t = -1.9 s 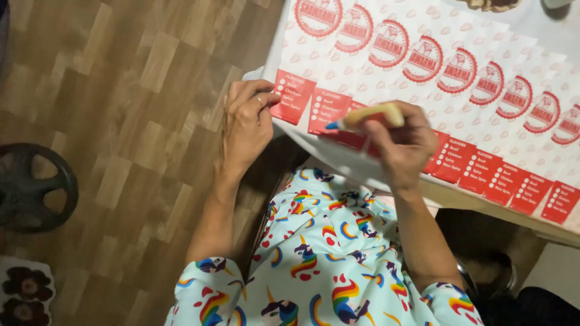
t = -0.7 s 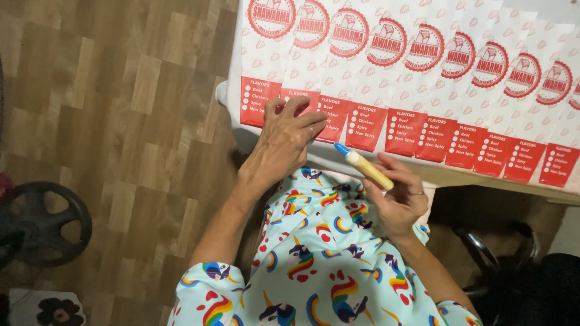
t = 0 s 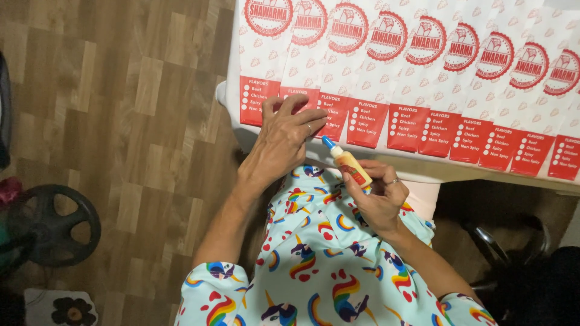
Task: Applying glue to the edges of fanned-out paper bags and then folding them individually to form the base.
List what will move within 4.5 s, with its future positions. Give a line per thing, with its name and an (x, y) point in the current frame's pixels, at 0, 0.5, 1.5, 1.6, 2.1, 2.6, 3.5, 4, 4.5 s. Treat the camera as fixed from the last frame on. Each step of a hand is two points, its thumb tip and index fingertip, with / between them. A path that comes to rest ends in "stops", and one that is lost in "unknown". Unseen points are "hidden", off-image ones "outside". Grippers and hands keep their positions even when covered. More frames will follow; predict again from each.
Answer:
yellow glue bottle with blue tip: (350, 166) (353, 166) (379, 139) (361, 134) (342, 125) (418, 133) (404, 153) (387, 151) (557, 181)
left hand: (301, 129)/(325, 123) (304, 126)/(325, 124) (228, 117)/(242, 106) (230, 120)/(243, 111) (224, 119)/(241, 107) (270, 118)/(282, 111) (341, 137)/(355, 132) (332, 160)/(355, 133) (349, 138)/(376, 130)
right hand: (344, 176)/(364, 171) (353, 175)/(369, 170) (379, 145)/(404, 126) (361, 140)/(385, 121) (341, 132)/(363, 110) (419, 134)/(446, 123) (402, 157)/(428, 142) (384, 158)/(408, 142) (567, 187)/outside

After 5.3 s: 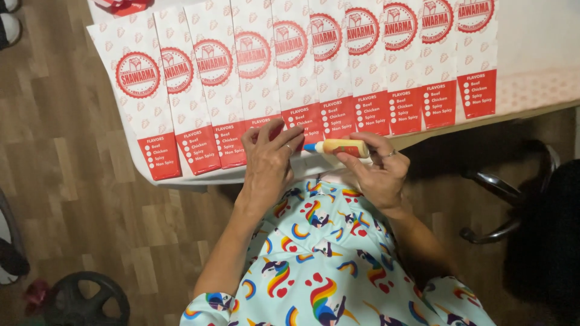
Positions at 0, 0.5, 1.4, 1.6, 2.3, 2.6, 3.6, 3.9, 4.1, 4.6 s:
yellow glue bottle with blue tip: (341, 148) (344, 146) (562, 118) (557, 92) (552, 73) (571, 74) stops
left hand: (284, 151)/(303, 138) (282, 151)/(302, 140) (302, 154)/(320, 133) (334, 146)/(352, 130) (443, 144)/(464, 140) (470, 129)/(490, 120) (478, 115)/(478, 106) (488, 113)/(483, 108) (489, 116)/(482, 111) (475, 112)/(471, 114)
right hand: (337, 155)/(355, 133) (339, 154)/(353, 135) (577, 126)/outside (569, 94)/outside (573, 74)/outside outside (506, 114)/(511, 102) (508, 111)/(508, 106) (510, 111)/(509, 109) (502, 107)/(510, 105)

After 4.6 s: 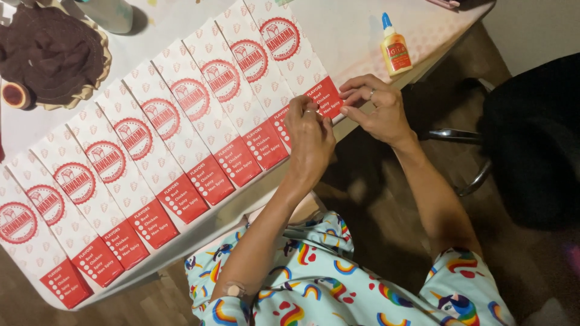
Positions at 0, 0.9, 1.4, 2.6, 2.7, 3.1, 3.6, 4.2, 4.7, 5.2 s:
left hand: (326, 119)/(323, 123) (329, 116)/(317, 109) (324, 125)/(319, 112) (292, 144)/(291, 146) (292, 144)/(290, 146) (292, 145)/(286, 141) (302, 138)/(287, 134) (288, 144)/(291, 137) (262, 168)/(256, 161) (263, 169)/(260, 169)
right hand: (338, 109)/(343, 105) (339, 96)/(345, 92) (338, 94)/(344, 90) (305, 135)/(305, 133) (303, 134)/(305, 133) (289, 134)/(300, 120) (295, 123)/(300, 120) (293, 127)/(300, 119) (276, 164)/(266, 154) (279, 161)/(275, 157)

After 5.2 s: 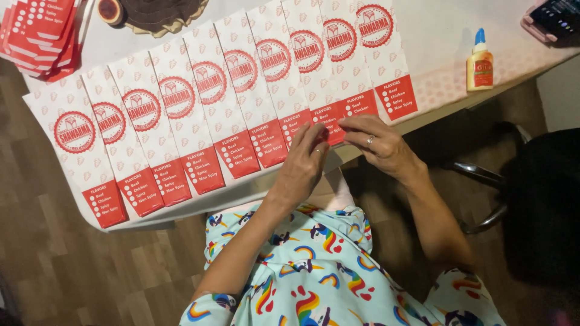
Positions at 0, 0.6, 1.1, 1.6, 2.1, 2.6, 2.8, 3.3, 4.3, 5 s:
left hand: (329, 145)/(325, 144) (326, 141)/(322, 140) (324, 142)/(324, 140) (328, 144)/(327, 137) (295, 155)/(293, 148) (293, 158)/(292, 157) (292, 155)/(291, 156) (296, 152)/(285, 155) (288, 156)/(292, 150) (258, 170)/(255, 162)
right hand: (346, 141)/(343, 136) (340, 135)/(348, 129) (343, 124)/(346, 121) (345, 123)/(342, 120) (308, 153)/(303, 144) (311, 151)/(309, 149) (310, 146)/(310, 145) (298, 143)/(308, 131) (307, 140)/(304, 134) (271, 164)/(268, 155)

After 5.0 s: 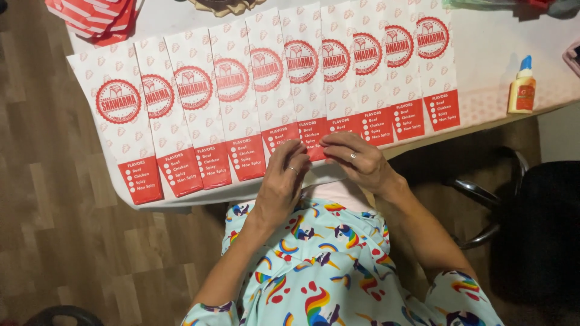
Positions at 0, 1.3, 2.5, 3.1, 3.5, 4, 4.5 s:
left hand: (308, 164)/(308, 156) (307, 156)/(304, 162) (309, 168)/(305, 161) (272, 169)/(270, 164) (272, 167)/(268, 162) (272, 173)/(269, 170) (273, 164)/(268, 168)
right hand: (324, 160)/(322, 150) (324, 152)/(329, 153) (323, 150)/(324, 142) (289, 167)/(286, 159) (291, 166)/(287, 160) (292, 168)/(291, 166) (289, 161)/(295, 163)

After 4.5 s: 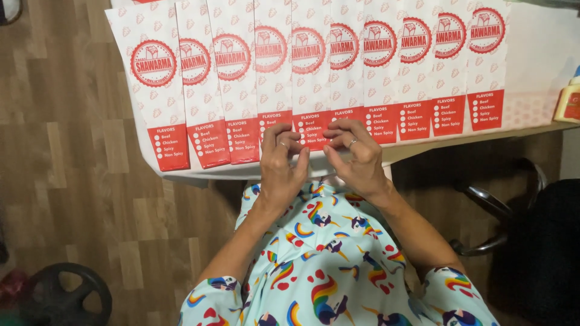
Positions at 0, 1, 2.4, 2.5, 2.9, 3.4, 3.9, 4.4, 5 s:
red and white shawarma paper bag: (273, 82) (273, 82) (269, 86) (269, 88) (269, 88) (268, 89) (268, 89) (281, 71) (281, 71)
left hand: (306, 146)/(300, 149) (301, 146)/(303, 139) (268, 160)/(264, 157) (268, 161)/(265, 157) (268, 153)/(265, 155) (261, 155)/(256, 150) (265, 153)/(263, 148) (280, 160)/(276, 154) (285, 114)/(280, 111)
right hand: (324, 145)/(330, 147) (325, 142)/(326, 136) (285, 154)/(286, 152) (289, 154)/(290, 154) (287, 149)/(293, 152) (283, 147)/(281, 147) (286, 147)/(280, 144) (327, 82)/(337, 83) outside

